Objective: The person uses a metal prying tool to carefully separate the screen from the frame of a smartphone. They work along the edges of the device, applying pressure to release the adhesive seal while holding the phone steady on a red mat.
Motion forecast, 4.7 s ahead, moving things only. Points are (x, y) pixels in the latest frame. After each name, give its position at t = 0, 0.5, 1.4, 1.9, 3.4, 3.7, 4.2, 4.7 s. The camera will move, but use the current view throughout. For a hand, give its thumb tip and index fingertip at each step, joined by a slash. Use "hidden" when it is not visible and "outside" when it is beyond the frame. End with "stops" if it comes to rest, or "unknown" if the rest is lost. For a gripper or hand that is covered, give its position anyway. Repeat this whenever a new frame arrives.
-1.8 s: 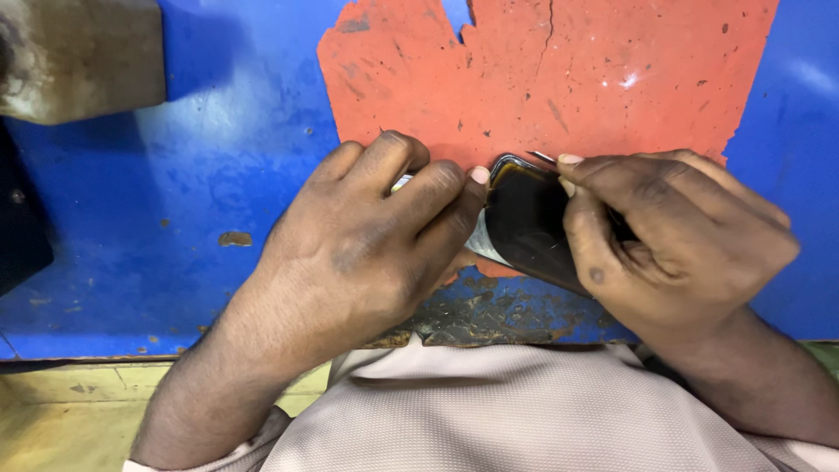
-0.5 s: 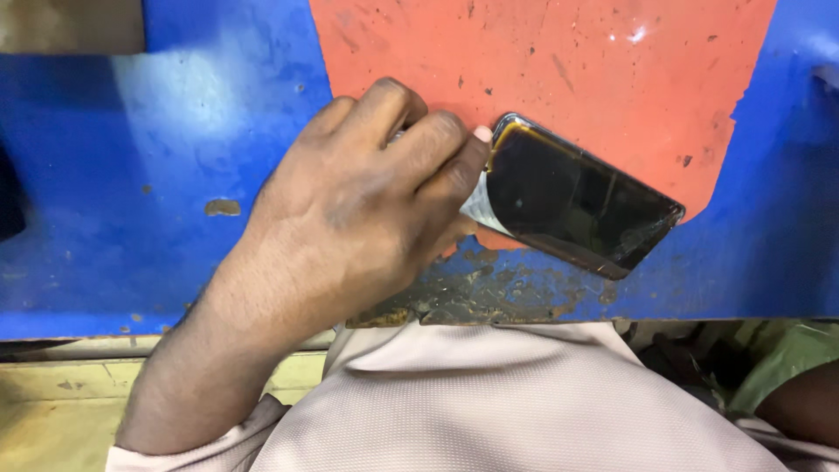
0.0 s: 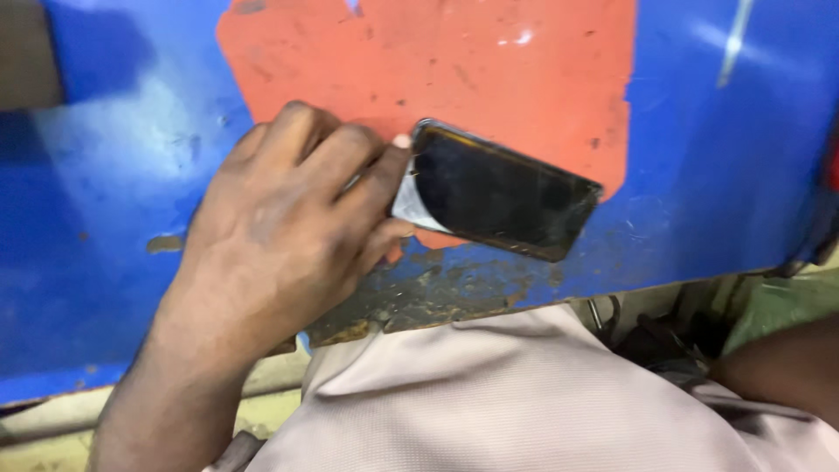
black smartphone: (497, 190) (503, 182) (511, 179) (503, 152) (515, 149) stops
thin metal prying blade: hidden hidden (524, 29) (480, 91) (491, 85) (559, 40) outside hidden
left hand: (405, 246)/(408, 143) (412, 190)/(433, 103) (406, 217)/(408, 144) (418, 204)/(412, 111) (437, 196)/(435, 108) (441, 198)/(440, 109) (440, 197)/(441, 106) (439, 194)/(438, 102)
right hand: (791, 61)/(793, 51) (398, 163)/(395, 155) (546, 29)/(551, 11) (498, 79)/(509, 46) (509, 79)/(534, 66) (581, 48)/(572, 32) outside (492, 53)/(498, 12)

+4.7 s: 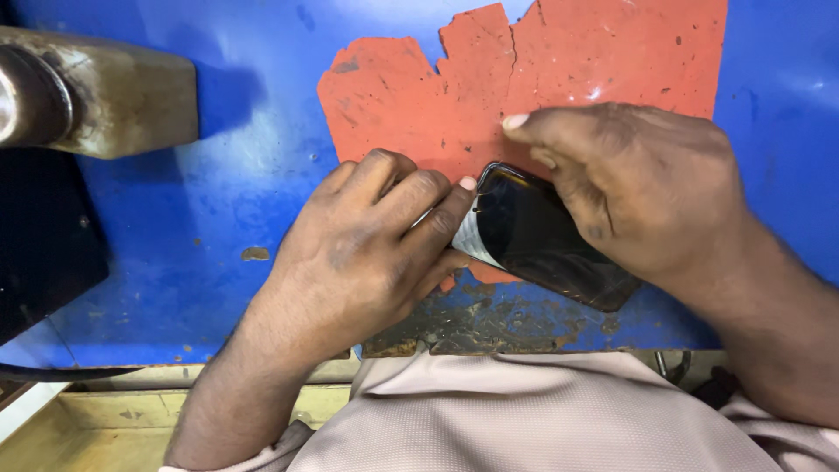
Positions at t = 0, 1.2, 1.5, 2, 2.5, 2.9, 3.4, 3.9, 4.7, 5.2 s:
black smartphone: (551, 237) (562, 242) (560, 242) (563, 257) (556, 252) (550, 241) (548, 233) stops
thin metal prying blade: hidden (524, 142) (525, 127) (516, 140) (507, 154) (500, 165) (502, 156) (508, 155) (520, 155) (532, 161)
left hand: (462, 276)/(466, 188) (465, 276)/(472, 189) (466, 272)/(470, 187) (458, 281)/(465, 202) (458, 277)/(465, 196) (452, 272)/(462, 192) (455, 264)/(463, 185) (458, 257)/(467, 181) (460, 260)/(466, 183) (461, 266)/(464, 183)
right hand: (525, 146)/(528, 116) (559, 156)/(556, 136) (544, 137)/(549, 106) (579, 137)/(571, 110) (771, 50)/(774, 21) (554, 169)/(524, 146) (539, 167)/(525, 139) (548, 165)/(530, 140) (558, 179)/(547, 146) (579, 168)/(568, 143)

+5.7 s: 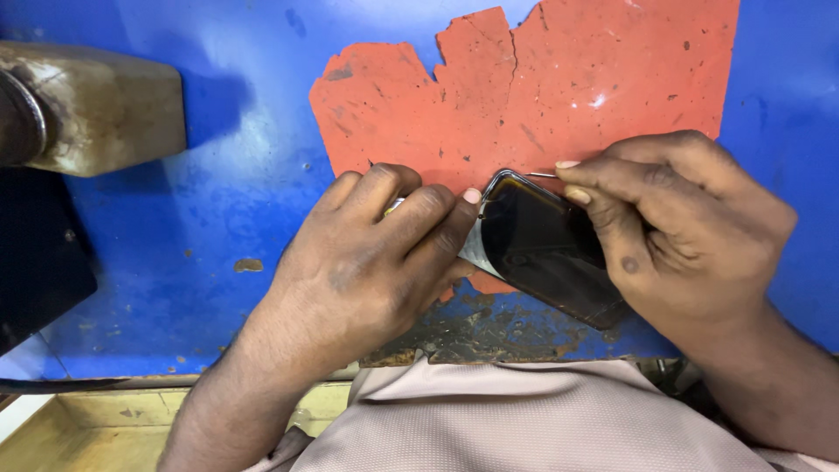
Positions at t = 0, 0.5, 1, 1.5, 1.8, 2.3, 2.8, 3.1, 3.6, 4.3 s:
right hand: (578, 167)/(573, 158) (571, 186)/(562, 166) (567, 183)/(558, 165) (570, 195)/(563, 167) (581, 192)/(573, 171) (569, 194)/(564, 171) (564, 198)/(560, 172) (563, 199)/(563, 172) (565, 196)/(562, 170) (568, 179)/(558, 159)

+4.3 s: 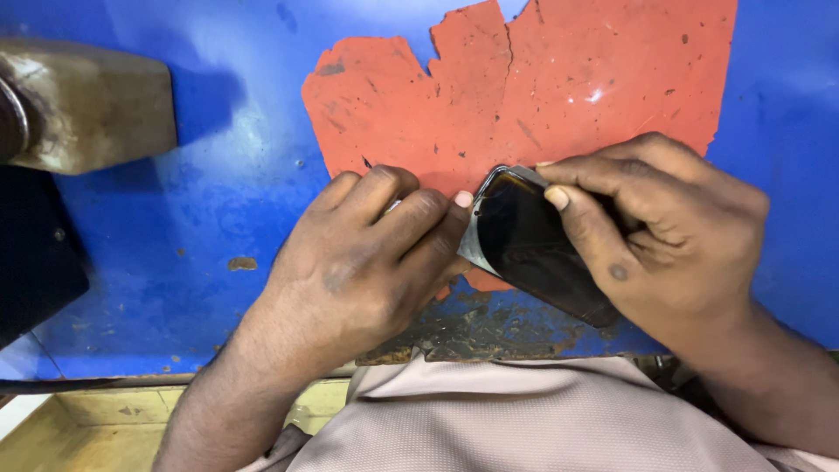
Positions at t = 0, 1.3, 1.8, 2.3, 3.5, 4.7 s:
thin metal prying blade: (531, 176) (533, 178) (534, 174) (559, 146) hidden (531, 176)
left hand: (460, 272)/(460, 208) (465, 269)/(468, 204) (465, 285)/(464, 210) (464, 281)/(464, 209) (438, 265)/(451, 218) (440, 264)/(456, 228)
right hand: (562, 179)/(553, 160) (565, 182)/(558, 167) (570, 175)/(570, 161) (595, 148)/(596, 135) (723, 165)/(723, 153) (570, 175)/(561, 159)

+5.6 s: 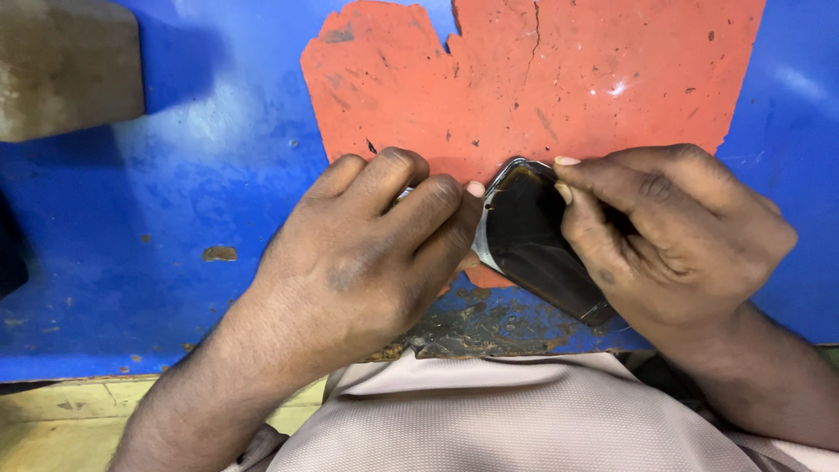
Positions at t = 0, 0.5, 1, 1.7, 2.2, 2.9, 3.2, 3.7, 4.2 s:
black smartphone: (551, 243) (553, 242) (551, 243) (554, 239) (558, 237) (565, 267) (577, 264) stops
thin metal prying blade: (544, 164) (553, 167) (548, 167) (550, 166) (559, 164) (623, 188) (594, 186) stops
small round spool with yellow label: (404, 194) (405, 192) (405, 192) hidden hidden (436, 210) (453, 218) stops
left hand: (451, 255)/(467, 207) (452, 253)/(469, 205) (453, 251)/(470, 203) (450, 251)/(472, 197) (455, 250)/(478, 192) (484, 258)/(503, 181) (479, 254)/(511, 188) (491, 253)/(505, 195) (493, 253)/(506, 192)
right hand: (574, 181)/(578, 158) (581, 185)/(585, 167) (570, 182)/(579, 162) (580, 175)/(580, 150) (597, 165)/(601, 154) (643, 196)/(645, 176) (629, 189)/(634, 175) (613, 195)/(620, 174) (606, 200)/(618, 177)

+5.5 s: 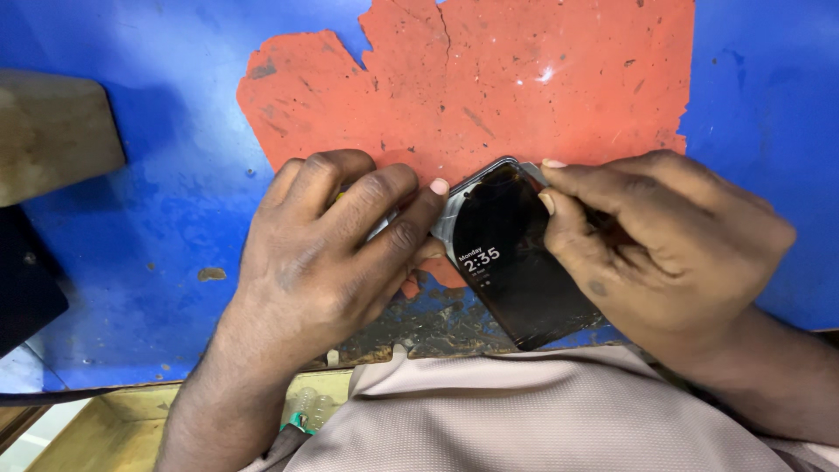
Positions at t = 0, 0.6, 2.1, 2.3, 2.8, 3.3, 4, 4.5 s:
black smartphone: (518, 252) (518, 249) (447, 182) (444, 183) (444, 183) (444, 183) (484, 202) (497, 198)
thin metal prying blade: (535, 173) (592, 164) (614, 241) (625, 245) (589, 257) (580, 258) (580, 246) (577, 249)
small round spool with yellow label: (372, 223) (377, 219) (407, 191) (406, 197) hidden hidden hidden hidden
left hand: (442, 247)/(441, 185) (446, 248)/(444, 184) (461, 281)/(529, 222) (535, 303)/(559, 263) (610, 351)/(593, 328) (591, 388)/(607, 364) (441, 332)/(455, 318) (433, 318)/(457, 291)
right hand: (554, 188)/(564, 162) (612, 172)/(626, 142) (644, 243)/(652, 239) (653, 251)/(661, 237) (619, 267)/(625, 257) (614, 279)/(611, 264) (622, 276)/(615, 257) (626, 271)/(613, 257)

